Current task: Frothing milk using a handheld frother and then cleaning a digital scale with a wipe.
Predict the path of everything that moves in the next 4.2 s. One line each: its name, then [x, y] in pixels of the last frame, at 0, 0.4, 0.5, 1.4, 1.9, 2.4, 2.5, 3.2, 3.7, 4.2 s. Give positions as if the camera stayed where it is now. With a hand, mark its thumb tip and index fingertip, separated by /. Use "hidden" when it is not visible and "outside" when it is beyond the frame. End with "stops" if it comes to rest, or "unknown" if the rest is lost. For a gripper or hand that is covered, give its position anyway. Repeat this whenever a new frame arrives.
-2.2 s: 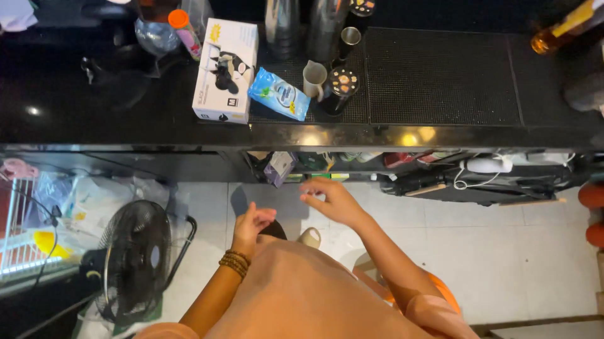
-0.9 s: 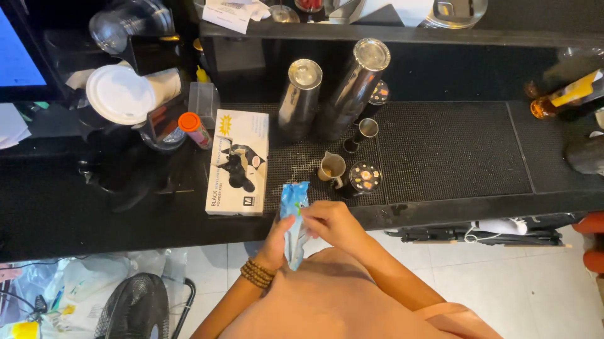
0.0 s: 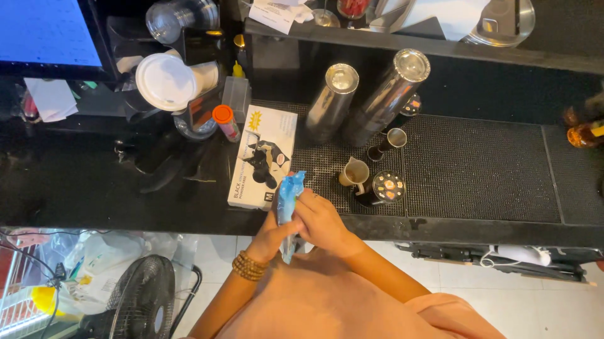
blue wet wipes pack: [288, 213] [286, 209] [286, 207] [279, 132] [260, 182] hidden hidden hidden hidden hidden
white wet wipe: hidden [297, 204] [305, 201] [339, 221] [275, 322] outside outside outside outside outside
left hand: [297, 224]/[292, 180] [284, 211]/[298, 191] [284, 209]/[293, 190] [285, 134]/[257, 106] [260, 338]/[251, 324] outside outside outside outside outside
right hand: [295, 220]/[291, 210] [306, 212]/[309, 212] [320, 199]/[321, 204] [349, 218]/[344, 199] [267, 315]/[255, 301] outside outside outside outside outside

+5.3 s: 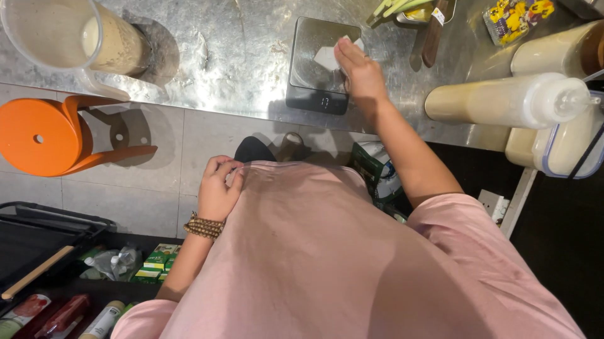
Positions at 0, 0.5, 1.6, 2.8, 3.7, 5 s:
white wet wipe: [332, 56] [365, 48] [337, 96] [328, 164] [338, 101] [401, 113]
black and silver digital scale: [323, 66] [323, 66] [323, 66] [318, 56] [314, 64] [292, 52]
left hand: [241, 171]/[241, 164] [243, 164]/[244, 157] [206, 185]/[208, 179] [300, 70]/[337, 66] [282, 49]/[357, 54] [288, 81]/outside
right hand: [350, 67]/[335, 49] [370, 52]/[370, 41] [338, 107]/[339, 92] [333, 174]/[337, 165] [341, 105]/[339, 97] [403, 124]/[405, 110]

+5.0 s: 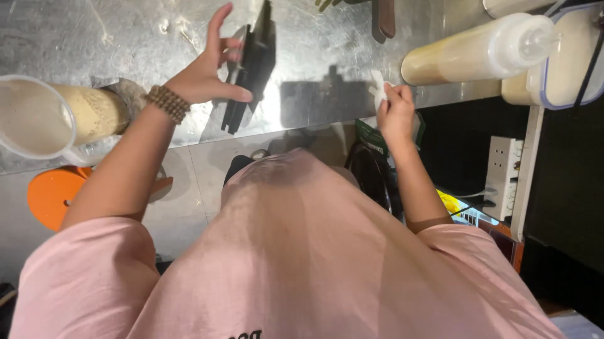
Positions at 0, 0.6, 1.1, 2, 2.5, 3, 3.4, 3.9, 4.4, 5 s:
white wet wipe: [378, 89] [297, 86] [306, 75] [322, 54] [271, 84] [224, 113] [211, 103] [208, 129] [209, 135] [210, 122]
black and silver digital scale: [250, 66] [143, 187] [163, 205] [201, 223] [191, 204] [196, 227] [195, 233] [179, 220] [194, 228] [191, 243]
left hand: [248, 103]/[231, 13] [133, 233]/[156, 201] [164, 258]/[173, 217] [193, 257]/[197, 215] [199, 236]/[143, 196] [210, 246]/[144, 231] [211, 254]/[143, 241] [218, 232]/[140, 233] [226, 242]/[151, 240] [221, 254]/[155, 254]
right hand: [383, 100]/[381, 85] [308, 82]/[302, 76] [210, 146]/[213, 157] [332, 68]/[325, 64] [255, 93]/[248, 89] [238, 107]/[235, 108] [237, 108]/[229, 108] [224, 119]/[219, 120] [227, 123]/[214, 121] [232, 118]/[220, 115]

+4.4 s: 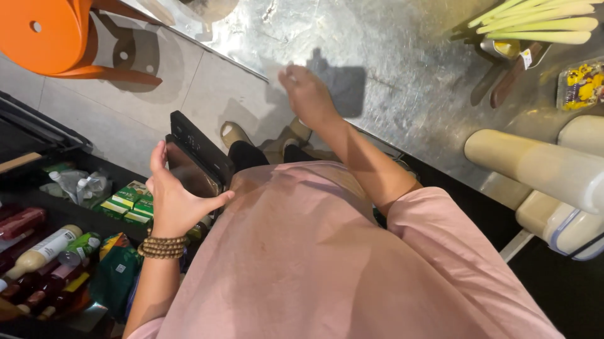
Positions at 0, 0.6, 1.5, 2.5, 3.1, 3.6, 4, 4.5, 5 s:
white wet wipe: [274, 80] [283, 68] outside hidden [161, 71] outside hidden hidden hidden
black and silver digital scale: [199, 158] [184, 171] [184, 234] [132, 240] [47, 273] outside outside outside outside
left hand: [229, 195]/[156, 143] [215, 204]/[144, 159] [200, 252]/[146, 227] [142, 253]/[97, 239] [46, 279]/outside outside outside outside outside
right hand: [299, 82]/[289, 70] [306, 80]/[298, 70] outside [235, 35]/[227, 23] [166, 67]/[163, 60] outside outside outside outside

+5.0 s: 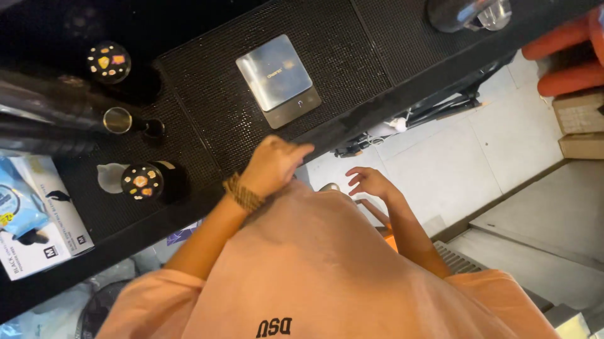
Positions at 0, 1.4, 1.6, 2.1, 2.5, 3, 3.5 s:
clear plastic measuring jug of milk: outside outside outside outside [366, 305] [300, 50] [293, 39]
translucent squeeze bottle with white cap: outside outside outside outside outside [422, 311] [442, 121]
left hand: [298, 158]/[309, 148] outside outside outside [353, 252]/[342, 264] [252, 46]/[260, 70] [238, 62]/[247, 69]
right hand: [362, 182]/[348, 175] outside outside outside outside [388, 292]/[416, 288] [406, 146]/[422, 121]

